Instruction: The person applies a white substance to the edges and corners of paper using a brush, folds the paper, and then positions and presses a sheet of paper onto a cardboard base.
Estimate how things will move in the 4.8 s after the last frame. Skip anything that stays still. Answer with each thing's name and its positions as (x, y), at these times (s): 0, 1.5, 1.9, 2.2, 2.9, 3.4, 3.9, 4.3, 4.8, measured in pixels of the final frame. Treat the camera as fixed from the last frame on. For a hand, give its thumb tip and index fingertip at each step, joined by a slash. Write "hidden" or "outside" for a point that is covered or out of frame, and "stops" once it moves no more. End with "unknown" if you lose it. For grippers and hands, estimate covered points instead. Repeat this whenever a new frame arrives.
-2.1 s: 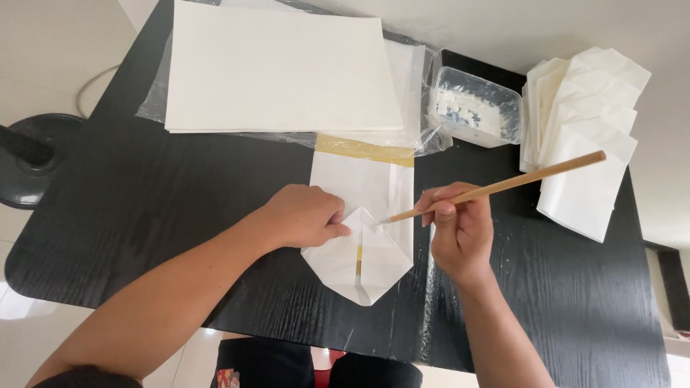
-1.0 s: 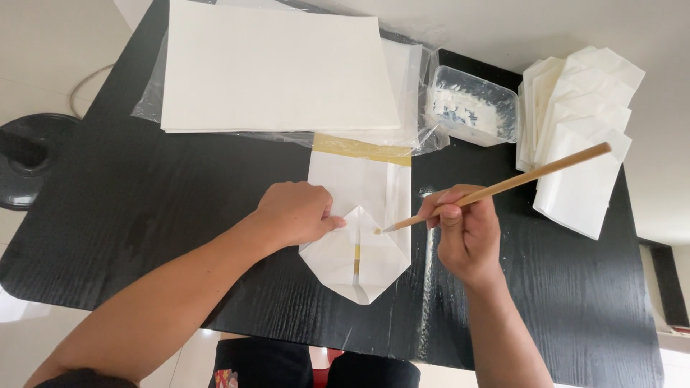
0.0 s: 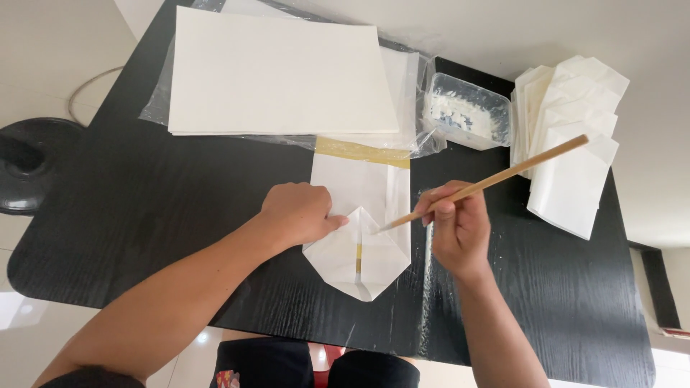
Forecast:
long wooden brush: (481, 184) (474, 190) (464, 193) (494, 194) (465, 195) (464, 194) (483, 192) (491, 194) (519, 190)
left hand: (336, 221)/(313, 228) (332, 236)/(299, 238) (331, 235)/(298, 238) (331, 234)/(299, 238) (328, 237)/(303, 242) stops
right hand: (446, 203)/(435, 196) (451, 191)/(443, 190) (442, 196)/(437, 194) (472, 193)/(467, 190) (442, 200)/(436, 198) (440, 200)/(434, 197) (456, 196)/(448, 192) (461, 199)/(454, 194) (487, 195)/(475, 189)

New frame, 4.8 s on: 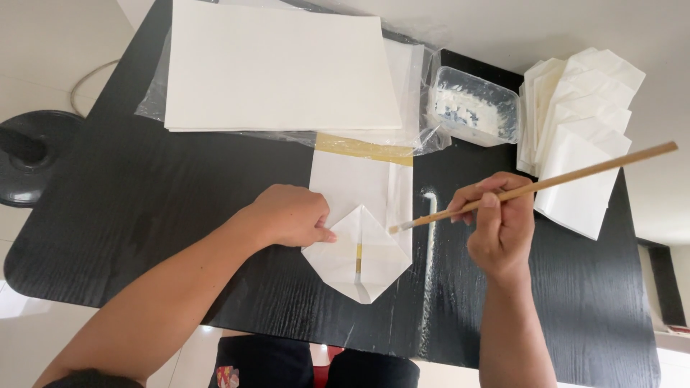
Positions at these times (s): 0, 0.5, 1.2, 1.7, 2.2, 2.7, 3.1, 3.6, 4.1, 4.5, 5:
long wooden brush: (528, 189) (478, 189) (527, 197) (471, 201) (458, 194) (464, 195) (463, 195) (483, 187) (511, 182) (568, 188) (527, 159)
left hand: (328, 236)/(308, 238) (329, 237)/(308, 240) (328, 237)/(307, 240) (332, 238)/(306, 237) (335, 245)/(304, 231) (335, 243)/(306, 229) (333, 243)/(304, 233) (335, 241)/(303, 236) (329, 243)/(306, 240) (335, 243)/(319, 230) (329, 239)/(323, 232)
right hand: (494, 193)/(482, 186) (439, 202)/(431, 194) (483, 206)/(472, 196) (436, 204)/(427, 200) (427, 198)/(430, 198) (430, 198)/(430, 199) (425, 201)/(425, 202) (444, 193)/(443, 194) (467, 187)/(464, 188) (541, 181)/(538, 181) (507, 142)/(511, 140)

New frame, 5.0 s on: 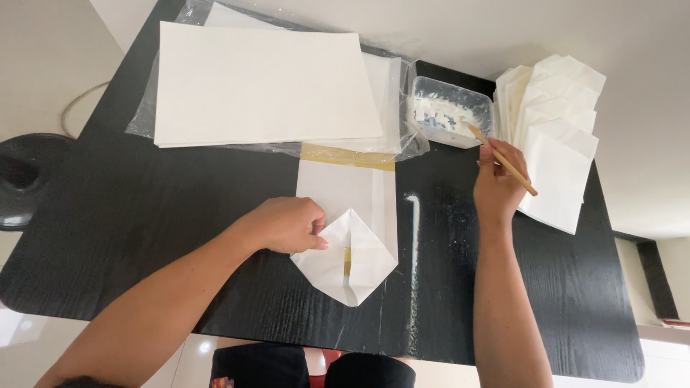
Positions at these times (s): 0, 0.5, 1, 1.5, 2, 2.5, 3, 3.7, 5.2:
long wooden brush: (500, 158) (489, 163) (489, 163) (489, 163) (489, 163) (489, 163) (489, 163) (512, 145) (517, 133)
folded white paper bag around yellow cardboard: (346, 218) (347, 220) (346, 218) (345, 216) (346, 221) (344, 222) (340, 218) (330, 240) (321, 261)
left hand: (321, 244)/(315, 238) (320, 244)/(316, 237) (319, 249)/(322, 239) (321, 265)/(331, 246) (335, 308)/(342, 260) (335, 296)/(339, 273) (331, 272)/(335, 257) (331, 298)/(322, 293) (330, 332)/(320, 326)
right hand: (485, 144)/(488, 143) (382, 249)/(388, 214) (366, 259)/(358, 239) (370, 261)/(353, 253) (382, 307)/(341, 265) (345, 297)/(346, 269) (344, 276)/(364, 236) (498, 139)/(504, 134) (508, 128)/(500, 133)

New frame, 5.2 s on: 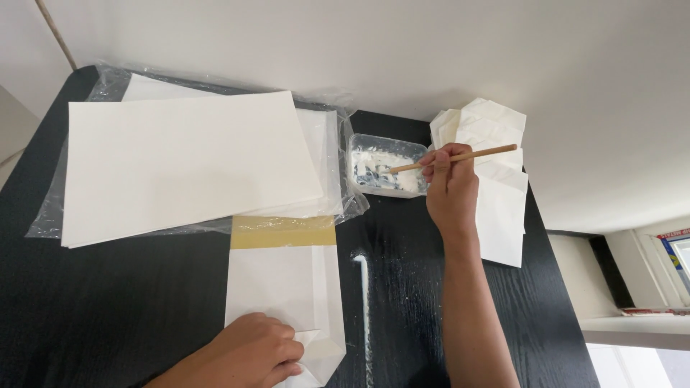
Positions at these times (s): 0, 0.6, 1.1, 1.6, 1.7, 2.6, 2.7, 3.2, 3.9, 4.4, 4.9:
long wooden brush: (447, 160) (456, 161) (454, 163) (451, 163) (443, 166) (448, 177) (458, 185) (453, 282) outside (408, 373) (427, 383)
folded white paper bag around yellow cardboard: (285, 299) (287, 299) (287, 298) (287, 298) (286, 298) (290, 300) (288, 296) (299, 259) (303, 259) (309, 257) (309, 257)
left hand: (300, 374)/(289, 368) (302, 371)/(282, 367) (303, 365)/(283, 363) (302, 364)/(282, 364) (302, 364)/(281, 364) (296, 384)/(290, 361) (291, 376)/(291, 355) (294, 337)/(289, 336) (307, 352)/(301, 349) (316, 369)/(299, 308) (317, 363)/(298, 311)
right hand: (444, 151)/(437, 157) (454, 151)/(448, 155) (451, 153)/(444, 156) (448, 152)/(440, 157) (441, 156)/(434, 159) (451, 161)/(443, 165) (456, 167)/(461, 169) (460, 262)/(447, 252) (389, 369)/(365, 342) (381, 361)/(361, 360) (394, 359)/(381, 356)

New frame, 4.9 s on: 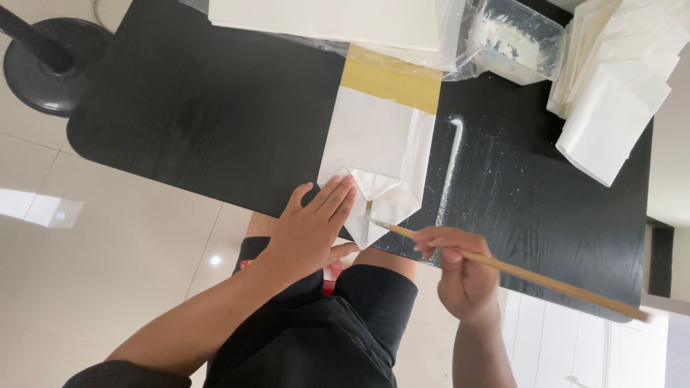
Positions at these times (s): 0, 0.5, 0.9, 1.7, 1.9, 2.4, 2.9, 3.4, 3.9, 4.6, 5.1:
long wooden brush: (502, 266) (530, 274) (500, 299) (463, 328) (491, 330) (480, 357) (471, 354) (450, 340) (424, 346) (472, 330) (448, 322)
folded white paper bag around yellow cardboard: (378, 144) (379, 145) (380, 146) (377, 148) (374, 151) (371, 156) (374, 161) (369, 168) (368, 174) (381, 164) (372, 162)
left hand: (359, 245)/(355, 192) (356, 242)/(355, 192) (351, 240)/(355, 198) (355, 238)/(363, 203) (352, 244)/(363, 206) (346, 250)/(358, 212) (348, 255)/(362, 216) (344, 256)/(360, 218) (343, 262)/(357, 225) (350, 252)/(363, 216) (348, 245)/(360, 214)
right hand: (453, 251)/(438, 246) (470, 267)/(459, 257) (434, 273)/(440, 260) (405, 297)/(405, 289) (431, 302)/(437, 288) (411, 318)/(413, 306) (406, 320)/(412, 309) (395, 315)/(398, 305) (380, 315)/(382, 312) (422, 307)/(423, 299) (397, 294)/(399, 288)

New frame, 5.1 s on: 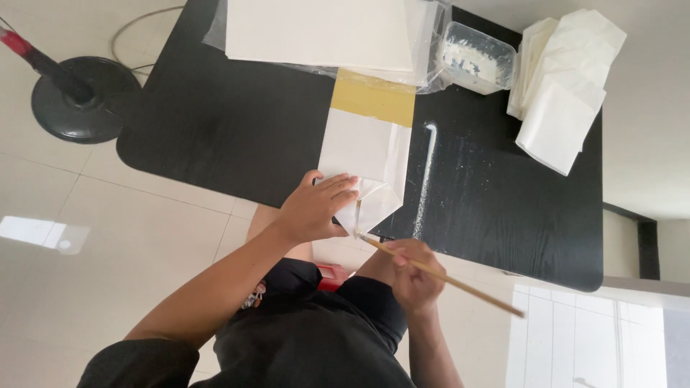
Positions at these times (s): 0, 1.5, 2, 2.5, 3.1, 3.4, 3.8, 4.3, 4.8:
long wooden brush: (438, 275) (445, 237) (445, 234) (480, 217) (458, 229) (441, 223) (465, 222) (459, 236) (444, 238)
folded white paper bag around yellow cardboard: (365, 151) (373, 142) stops
left hand: (348, 228)/(357, 197) (353, 237)/(353, 180) stops
right hand: (392, 253)/(394, 251) (404, 226)/(402, 225) (402, 222)/(401, 223) (442, 211)/(440, 209) (406, 225)/(407, 224) (395, 212)/(394, 210) (409, 219)/(409, 221) (406, 235)/(408, 232) (387, 227)/(394, 226)

